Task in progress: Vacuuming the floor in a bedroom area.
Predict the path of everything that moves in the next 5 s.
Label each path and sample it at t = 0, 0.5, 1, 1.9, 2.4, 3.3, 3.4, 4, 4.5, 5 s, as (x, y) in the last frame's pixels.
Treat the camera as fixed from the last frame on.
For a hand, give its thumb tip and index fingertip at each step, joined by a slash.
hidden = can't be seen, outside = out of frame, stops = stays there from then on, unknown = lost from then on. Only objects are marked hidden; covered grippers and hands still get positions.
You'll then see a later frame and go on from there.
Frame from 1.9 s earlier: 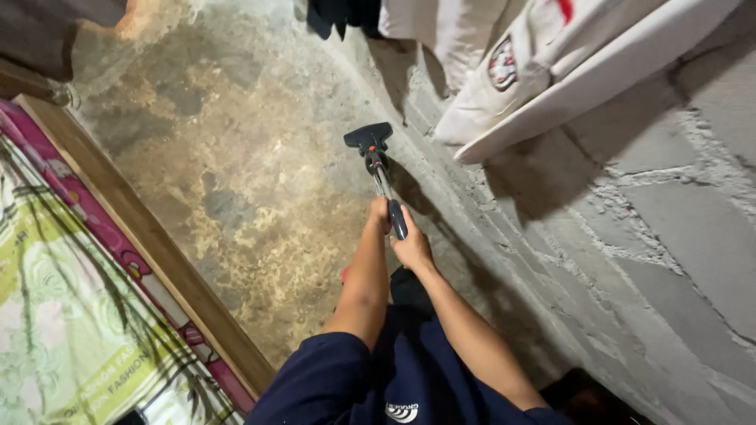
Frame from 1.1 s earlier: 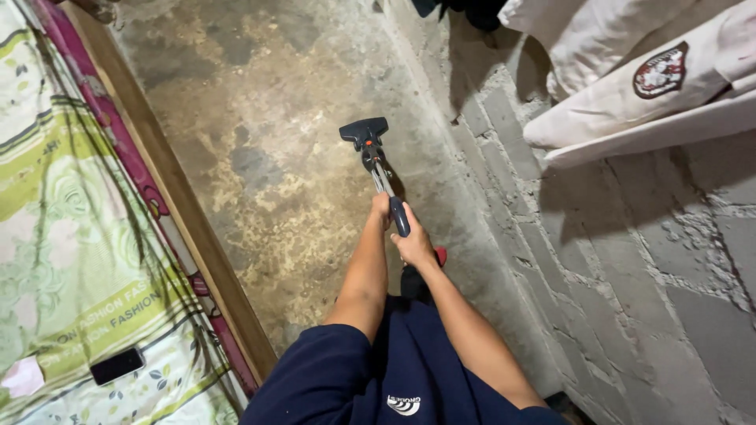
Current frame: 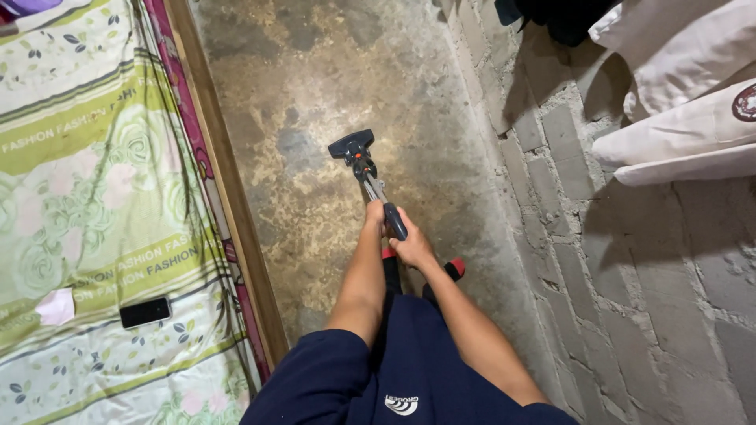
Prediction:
black and silver stick vacuum cleaner: (369, 181) (377, 200) (395, 221) (339, 262) (299, 247) (235, 235) (234, 234) (243, 245) (252, 265) (263, 278)
left hand: (381, 200)/(388, 201) (392, 217)/(399, 217) (404, 233)/(411, 234) (352, 262)/(359, 261) (324, 251)/(328, 247) (272, 240)/(277, 236) (270, 240)/(275, 237) (275, 250)/(278, 246) (285, 261)/(290, 258) (289, 262)/(296, 260)
right hand: (391, 240)/(399, 204) (409, 259)/(415, 222) (433, 282)/(434, 245) (377, 319)/(368, 279) (334, 305)/(325, 265) (257, 286)/(250, 249) (257, 286)/(250, 249) (268, 302)/(262, 263) (285, 317)/(272, 280) (287, 322)/(277, 286)

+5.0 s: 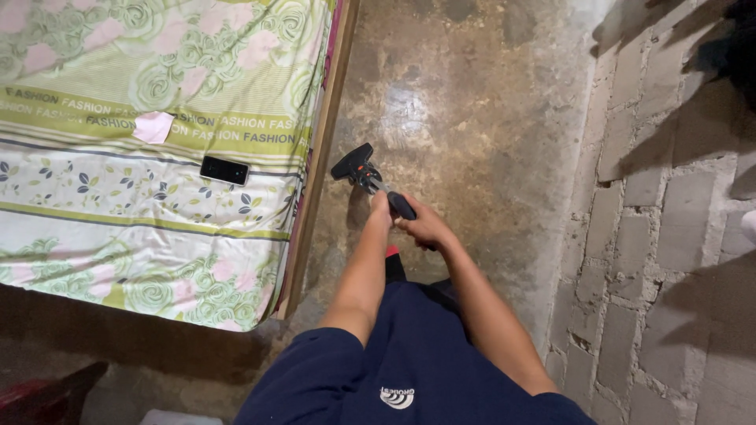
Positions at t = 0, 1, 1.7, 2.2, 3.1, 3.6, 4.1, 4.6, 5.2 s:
black and silver stick vacuum cleaner: (371, 183) (401, 177) (406, 172) (378, 177) (399, 186) (460, 186) (509, 194) (508, 201) (486, 203)
left hand: (385, 187)/(391, 188) (412, 190)/(416, 190) (409, 185)/(415, 189) (385, 187)/(391, 191) (408, 196)/(414, 199) (456, 200)/(463, 205) (503, 210)/(509, 214) (493, 213)/(500, 220) (474, 217)/(481, 222)
right hand: (398, 224)/(398, 190) (417, 223)/(423, 226) (410, 221)/(418, 223) (389, 227)/(395, 226) (425, 230)/(428, 231) (478, 236)/(481, 238) (530, 248)/(535, 253) (524, 256)/(528, 258) (500, 263)/(505, 257)

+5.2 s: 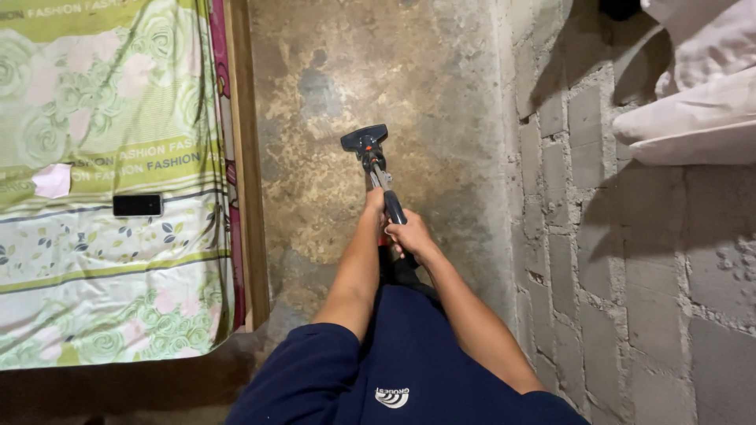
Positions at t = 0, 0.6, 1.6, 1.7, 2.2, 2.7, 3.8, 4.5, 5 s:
black and silver stick vacuum cleaner: (376, 171) (362, 174) (405, 185) (413, 187) (444, 189) (447, 177) (418, 88) (433, 114) (469, 155)
left hand: (382, 187)/(388, 191) (366, 190)/(373, 193) (414, 202)/(420, 207) (420, 203)/(426, 209) (444, 203)/(452, 208) (451, 200)/(459, 206) (425, 121)/(436, 120) (431, 144)/(439, 150) (459, 176)/(468, 181)
right hand: (386, 228)/(390, 222) (357, 233)/(365, 228) (418, 241)/(421, 241) (427, 243)/(429, 243) (463, 242)/(464, 242) (467, 233)/(470, 234) (444, 136)/(443, 139) (444, 172)/(446, 175) (474, 213)/(478, 217)

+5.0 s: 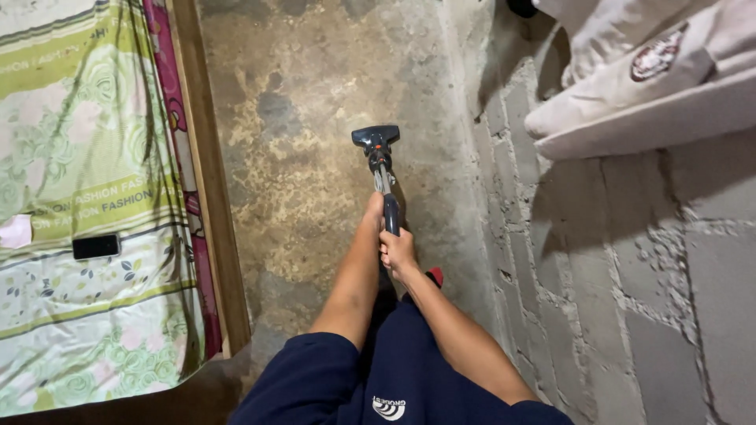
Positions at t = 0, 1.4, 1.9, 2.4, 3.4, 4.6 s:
black and silver stick vacuum cleaner: (382, 174) (460, 175) (458, 159) (455, 166) (480, 232) (400, 232)
left hand: (387, 192)/(394, 197) (457, 189)/(465, 194) (459, 177)/(469, 182) (457, 183)/(467, 186) (475, 234)/(483, 239) (403, 237)/(410, 242)
right hand: (380, 234)/(383, 237) (460, 231)/(463, 231) (460, 207)/(462, 212) (457, 217)/(459, 218) (488, 289)/(493, 294) (391, 295)/(393, 296)

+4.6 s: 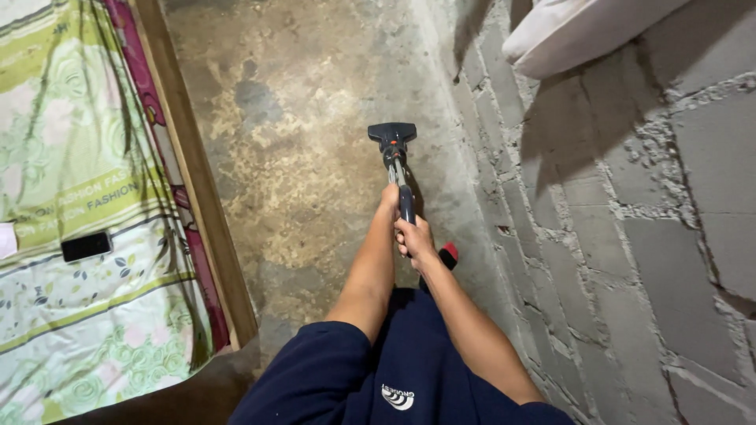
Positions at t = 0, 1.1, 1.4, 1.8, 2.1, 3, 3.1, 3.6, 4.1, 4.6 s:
black and silver stick vacuum cleaner: (396, 168) (309, 188) (314, 186) (317, 183) (325, 198) (317, 180) (313, 181) (306, 202) (266, 247) (232, 274)
left hand: (399, 182)/(407, 185) (322, 194)/(333, 192) (322, 194)/(341, 197) (340, 206)/(341, 205) (356, 221)/(360, 226) (358, 206)/(360, 209) (357, 211)/(360, 216) (347, 237)/(350, 244) (309, 283)/(316, 286) (273, 310)/(281, 313)
right hand: (395, 221)/(397, 222) (321, 226)/(330, 236) (345, 193)/(348, 208) (343, 190)/(337, 206) (338, 201)/(327, 215) (334, 183)/(331, 197) (336, 189)/(328, 204) (333, 217)/(333, 227) (303, 248)/(306, 264) (275, 271)/(277, 286)

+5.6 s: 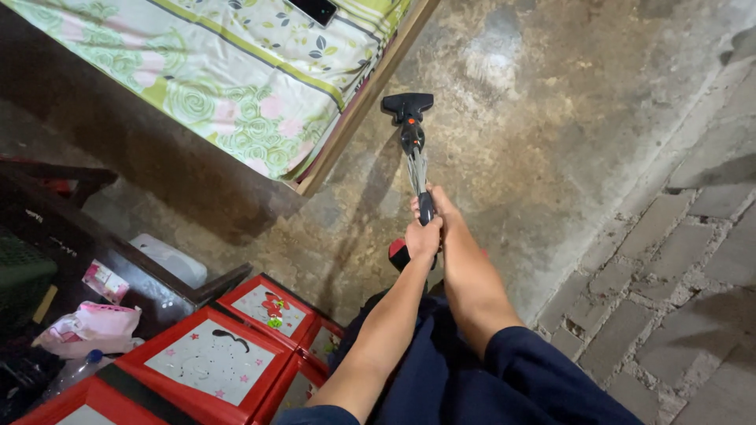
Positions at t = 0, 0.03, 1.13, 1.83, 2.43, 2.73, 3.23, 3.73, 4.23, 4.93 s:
black and silver stick vacuum cleaner: (416, 156) (416, 157) (443, 212) (462, 237) (469, 232) (467, 217) (456, 186) (452, 180) (472, 198) (507, 234)
left hand: (438, 220)/(435, 229) (438, 221)/(435, 230) (465, 278)/(463, 284) (483, 305)/(481, 313) (486, 300)/(482, 305) (480, 282)/(476, 276) (456, 250)/(452, 258) (445, 244)/(438, 256) (464, 259)/(450, 265) (487, 292)/(472, 286)
right hand: (425, 183)/(416, 195) (425, 184)/(416, 196) (444, 227)/(436, 235) (462, 248)/(450, 255) (463, 244)/(454, 250) (459, 231)/(447, 240) (449, 209)/(438, 215) (448, 206)/(433, 211) (463, 222)/(446, 225) (489, 253)/(476, 252)

